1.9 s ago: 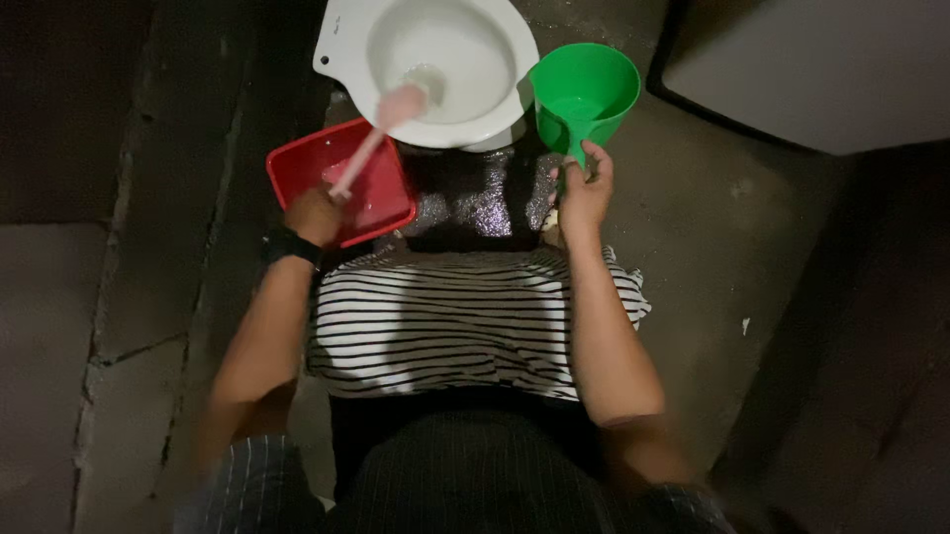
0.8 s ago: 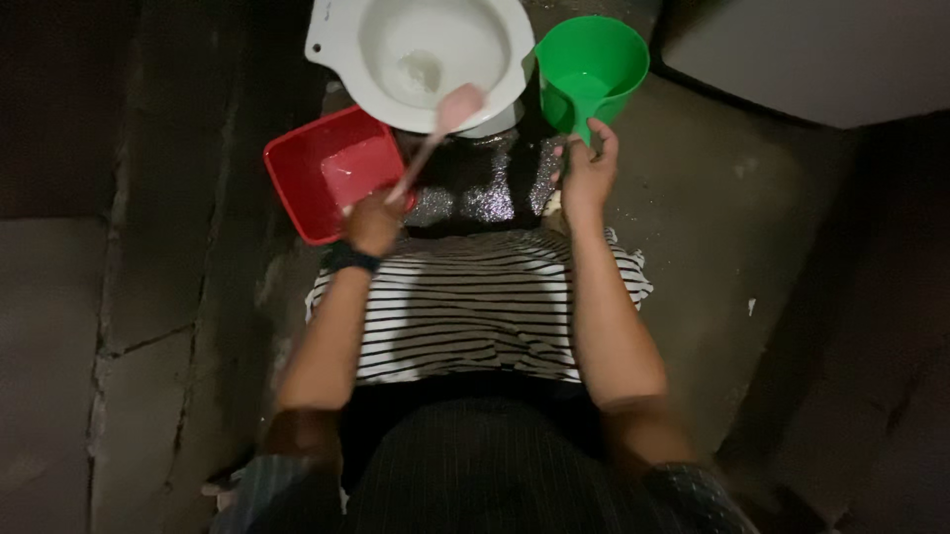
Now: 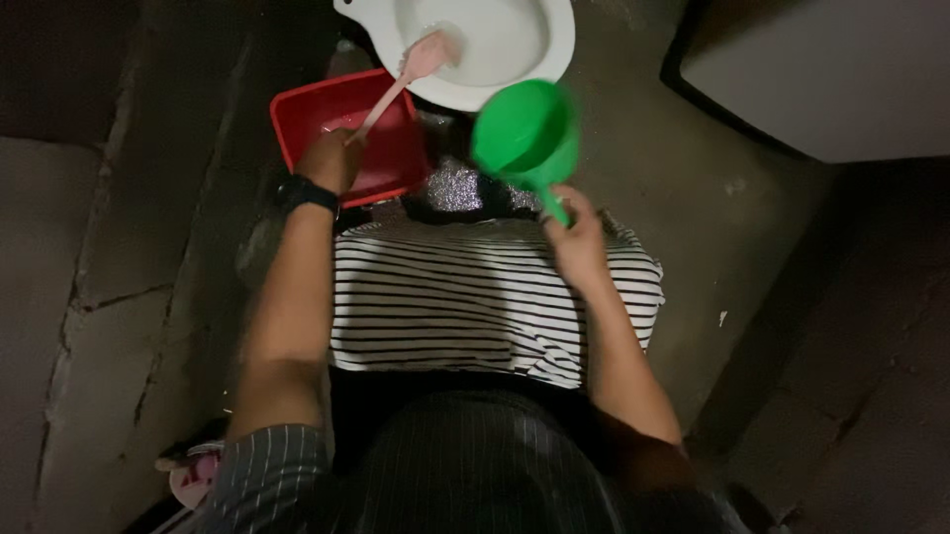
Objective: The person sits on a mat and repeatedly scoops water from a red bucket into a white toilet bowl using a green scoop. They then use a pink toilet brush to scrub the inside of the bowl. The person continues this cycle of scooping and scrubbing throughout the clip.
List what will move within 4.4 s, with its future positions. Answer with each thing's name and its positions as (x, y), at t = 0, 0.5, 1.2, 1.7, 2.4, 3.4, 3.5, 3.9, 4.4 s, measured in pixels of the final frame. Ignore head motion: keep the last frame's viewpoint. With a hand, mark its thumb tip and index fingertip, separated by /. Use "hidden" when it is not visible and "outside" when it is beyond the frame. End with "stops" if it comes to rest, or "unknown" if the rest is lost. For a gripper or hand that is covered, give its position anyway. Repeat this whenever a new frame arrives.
pink toilet brush: (396, 89) (398, 70) (381, 57) (388, 74) (392, 78) (397, 76) (394, 71) (387, 82) (387, 83)
green plastic scoop: (527, 138) (380, 135) (389, 132) (454, 178) (588, 166) (594, 147) (604, 139) (613, 128) (542, 62)
red rectangular bucket: (349, 138) (349, 138) (347, 127) (430, 177) (579, 165) (563, 154) stops
left hand: (359, 139)/(361, 142) (359, 128)/(357, 132) (349, 117)/(356, 128) (364, 130)/(362, 139) (374, 127)/(372, 133) (378, 127)/(377, 134) (379, 129)/(380, 135) (385, 140)/(380, 142) (378, 130)/(380, 139)
right hand: (549, 217)/(553, 183) (415, 191)/(417, 165) (413, 160)/(419, 163) (491, 201)/(494, 191) (633, 182)/(650, 175) (642, 175)/(628, 176) (650, 176)/(636, 179) (635, 196)/(617, 189) (562, 152)/(560, 151)

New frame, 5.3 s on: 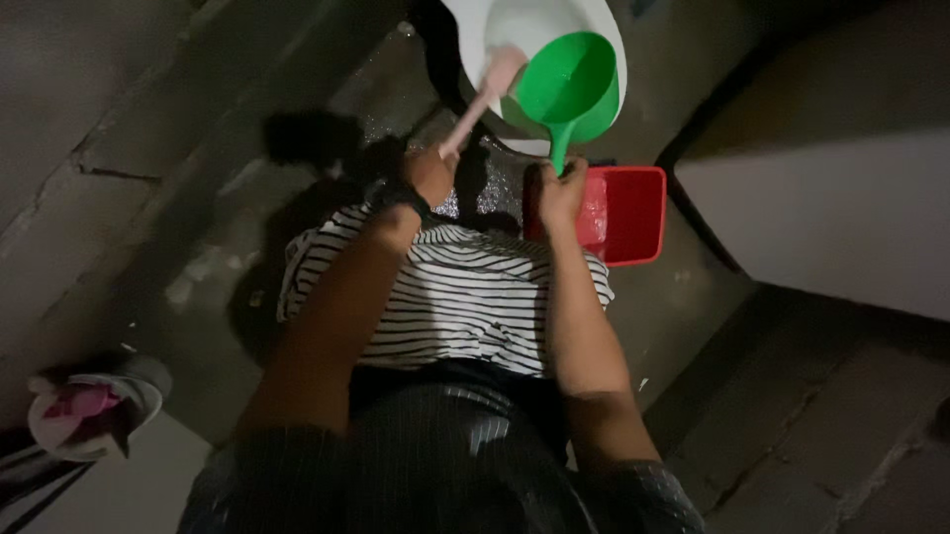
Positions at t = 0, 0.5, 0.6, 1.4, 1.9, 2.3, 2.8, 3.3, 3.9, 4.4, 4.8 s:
pink toilet brush: (481, 104) (470, 86) (478, 98) (476, 105) (492, 108) (530, 124) (542, 134) (542, 127) (531, 132) (522, 128) (559, 136)
green plastic scoop: (570, 89) (566, 83) (569, 74) (619, 103) (640, 116) (646, 111) (642, 122) (648, 125) stops
left hand: (445, 146)/(441, 147) (453, 141)/(444, 140) (452, 144)/(443, 144) (450, 159)/(449, 157) (466, 162)/(458, 167) (496, 166)/(486, 165) (505, 171)/(494, 166) (504, 168)/(494, 161) (495, 171)/(485, 164) (482, 174)/(474, 166) (519, 178)/(513, 164)
right hand: (545, 162)/(560, 161) (541, 159)/(561, 159) (539, 154)/(561, 155) (579, 163)/(593, 168) (600, 171)/(610, 176) (601, 176)/(617, 178) (597, 182)/(614, 182) (603, 181)/(619, 183) (611, 184)/(621, 185) (605, 180)/(616, 186) (602, 185)/(622, 187)

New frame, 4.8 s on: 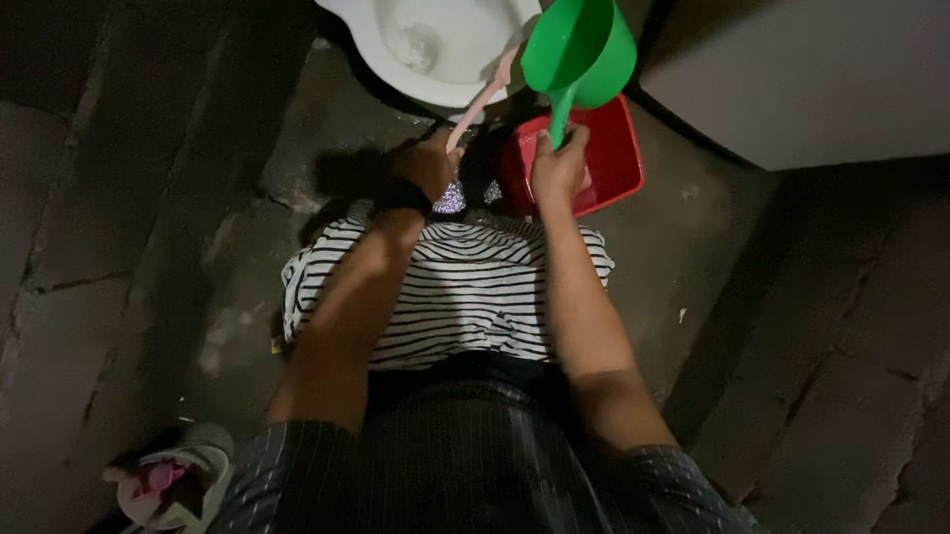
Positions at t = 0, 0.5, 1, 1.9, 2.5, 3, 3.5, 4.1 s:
pink toilet brush: (485, 96) (476, 107) (440, 106) (480, 101) (531, 35) outside outside (398, 57)
green plastic scoop: (577, 55) (574, 51) (532, 44) (549, 34) (616, 36) outside outside outside
left hand: (458, 152)/(449, 140) (441, 158)/(429, 168) (404, 161)/(396, 161) (446, 152)/(438, 150) (496, 95)/(485, 87) (469, 35)/(453, 31) (416, 21)/(401, 18) (382, 111)/(380, 110)
right hand: (543, 134)/(565, 129) (538, 130)/(562, 125) (505, 131)/(529, 121) (520, 123)/(544, 115) (572, 120)/(593, 118) (558, 39)/(585, 35) outside (483, 65)/(501, 64)

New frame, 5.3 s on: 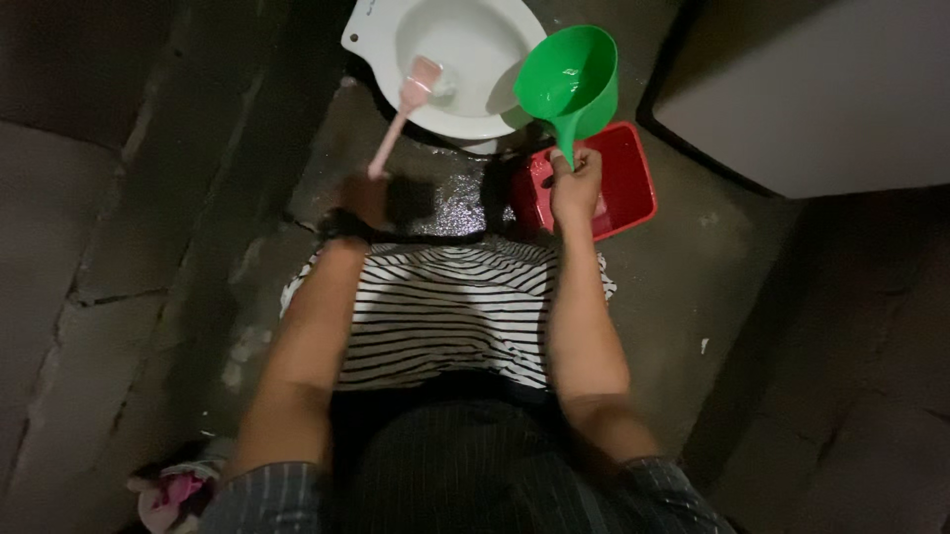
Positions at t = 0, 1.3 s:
pink toilet brush: (402, 116) (511, 133)
green plastic scoop: (568, 83) (595, 65)
left hand: (388, 183)/(379, 169) (490, 180)/(480, 173)

